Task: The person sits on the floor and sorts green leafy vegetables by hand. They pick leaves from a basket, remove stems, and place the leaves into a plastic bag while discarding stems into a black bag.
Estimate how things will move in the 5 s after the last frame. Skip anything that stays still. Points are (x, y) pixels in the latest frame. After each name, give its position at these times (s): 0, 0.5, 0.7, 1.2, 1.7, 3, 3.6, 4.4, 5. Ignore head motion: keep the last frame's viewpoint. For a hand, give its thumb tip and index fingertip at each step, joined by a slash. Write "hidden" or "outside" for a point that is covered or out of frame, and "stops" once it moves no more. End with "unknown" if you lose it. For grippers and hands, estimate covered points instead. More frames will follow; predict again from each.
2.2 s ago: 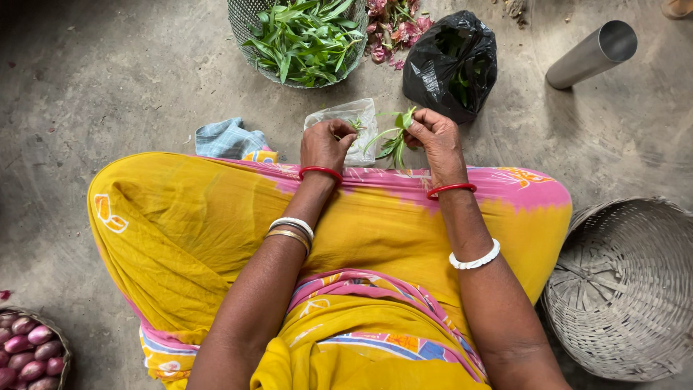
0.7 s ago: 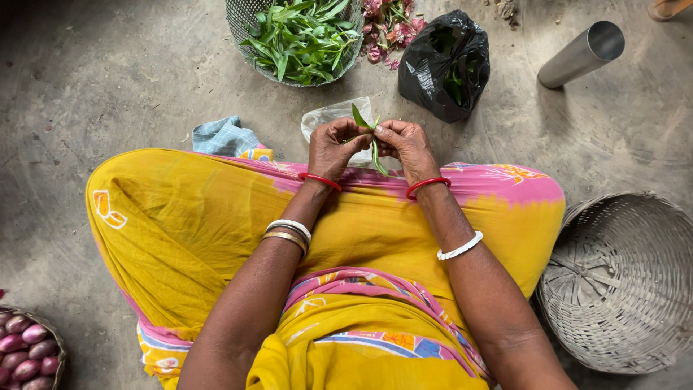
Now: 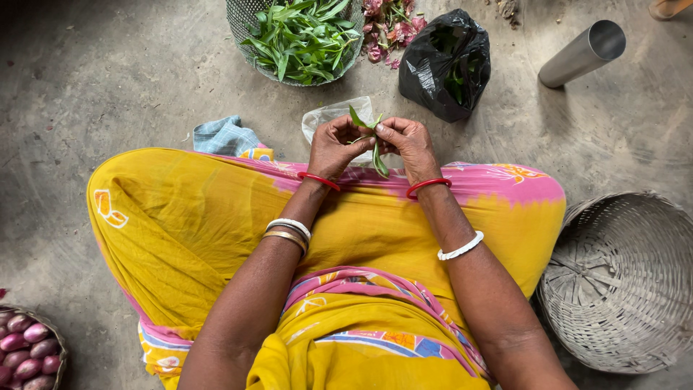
left hand: (372, 140)/(368, 131) (373, 138)/(365, 132) (368, 135)/(366, 129) (369, 135)/(368, 129) (363, 129)/(360, 125) (364, 131)/(359, 128) (368, 140)/(363, 129) stops
right hand: (379, 127)/(377, 131) (376, 129)/(374, 132) (377, 128)/(375, 132) (380, 127)/(375, 133) (377, 132)/(373, 129) (374, 137)/(372, 129) (376, 137)/(374, 128) (371, 144)/(372, 132) (374, 135)/(376, 131)

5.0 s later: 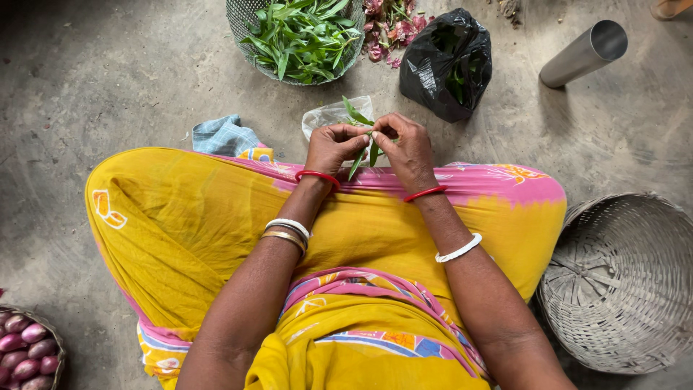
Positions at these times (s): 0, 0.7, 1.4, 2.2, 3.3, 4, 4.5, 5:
large leafy green sprig: (365, 136) (353, 150) (333, 129) (355, 149) (359, 131) (362, 127) (358, 130) (362, 136)
left hand: (366, 137)/(367, 133) (352, 124)/(353, 125) (316, 108)/(313, 104) (348, 127)/(343, 120) (352, 133)/(350, 124) (356, 136)/(357, 137) (358, 138)/(357, 133) (359, 142)/(360, 139)
right hand: (374, 136)/(376, 131) (361, 145)/(364, 139) (367, 134)/(362, 128) (359, 138)/(357, 136) (370, 138)/(366, 139) (368, 137)/(365, 131) (366, 141)/(366, 139) (370, 135)/(362, 132)

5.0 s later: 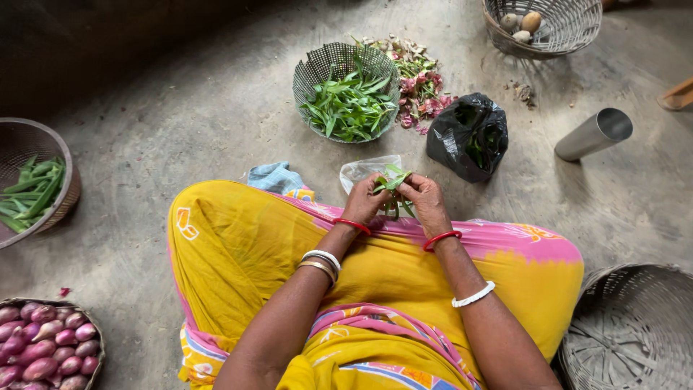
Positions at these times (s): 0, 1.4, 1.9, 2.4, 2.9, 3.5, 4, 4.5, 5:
large leafy green sprig: (392, 185) (393, 183) (390, 178) (394, 180) (393, 182) (393, 190) (388, 195) stops
left hand: (388, 191)/(390, 188) (388, 185)/(384, 178) (389, 186)/(391, 179) (390, 192)/(388, 188) (388, 186)/(384, 187) (371, 171)/(373, 168) (387, 177)/(386, 173) (389, 179)/(389, 176) (392, 183)/(392, 178)

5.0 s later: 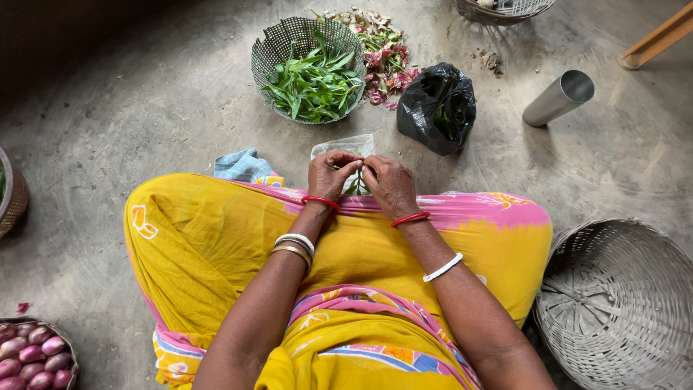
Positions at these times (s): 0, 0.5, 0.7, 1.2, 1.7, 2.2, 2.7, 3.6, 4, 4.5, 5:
large leafy green sprig: (357, 180) (369, 181) (367, 182) (362, 189) (361, 192) (365, 184) (366, 182) (370, 184) (345, 73) hidden hidden
left hand: (360, 162)/(360, 158) (357, 161)/(359, 160) (356, 161)/(360, 160) (357, 161)/(357, 160) (359, 164)/(358, 163) (352, 156)/(352, 156) (358, 166)/(359, 150) (357, 165)/(354, 182) (356, 163)/(363, 161) (345, 152)/(344, 152) (362, 165)/(367, 169)
right hand: (362, 168)/(366, 166) (377, 156)/(372, 163) (373, 156)/(365, 162) (362, 165)/(361, 171) (360, 170)/(362, 169) (367, 168)/(362, 171) (361, 167)/(363, 164) (362, 164)/(363, 175) (354, 45)/(347, 43) (350, 164)/(348, 151) (399, 64)/(395, 53)

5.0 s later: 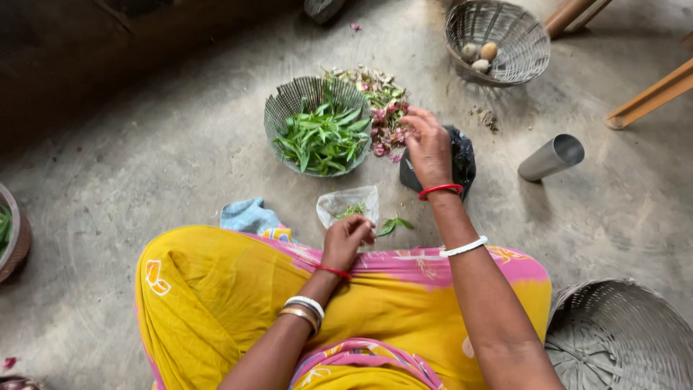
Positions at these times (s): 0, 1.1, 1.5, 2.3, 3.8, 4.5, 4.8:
small green sprig with pointed leaves: (393, 225) (402, 228) (412, 227) (393, 238) (369, 218) (379, 207) (392, 210)
left hand: (368, 220)/(373, 223) (390, 295)/(373, 291) (400, 306)/(375, 297) (410, 339)/(374, 312) (374, 215)/(374, 215) (350, 184)/(378, 195) (381, 209)/(379, 196)
right hand: (406, 131)/(403, 122) (419, 227)/(420, 222) (424, 229)/(425, 226) (408, 243)/(408, 243) (380, 211)/(375, 206) (384, 192)/(378, 192) (388, 190)/(381, 190)

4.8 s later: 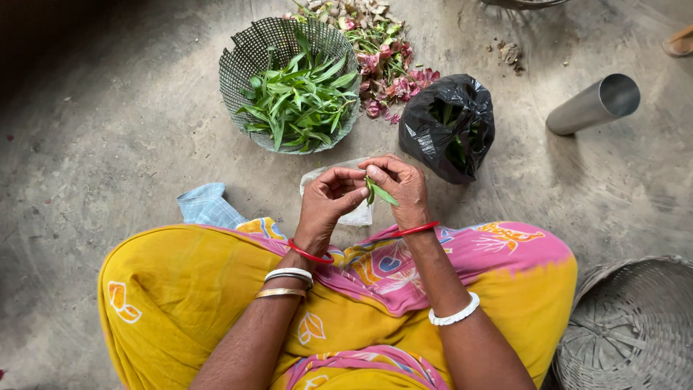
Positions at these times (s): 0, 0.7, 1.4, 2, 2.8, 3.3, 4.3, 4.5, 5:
green sprig with curved leaves: hidden hidden hidden hidden (471, 135) (371, 209) (368, 205) (366, 207) (361, 209)
black plastic bag: (447, 128) (447, 128) (447, 128) (445, 126) (449, 128) (436, 140) stops
left hand: (363, 193)/(361, 176) (368, 201)/(364, 184) (306, 103)/(303, 83) (353, 195)/(359, 186) (364, 218)/(369, 209) (344, 198)/(359, 194) (359, 210)/(362, 204) (361, 208)/(361, 204) (357, 205)/(357, 202)
right hand: (370, 170)/(363, 169) (376, 178)/(366, 172) (396, 176)/(389, 167) (462, 137)/(472, 125) (471, 135)/(473, 132) (379, 203)/(371, 192) (383, 194)/(379, 189) (381, 196)/(377, 191) (372, 201)/(373, 192)

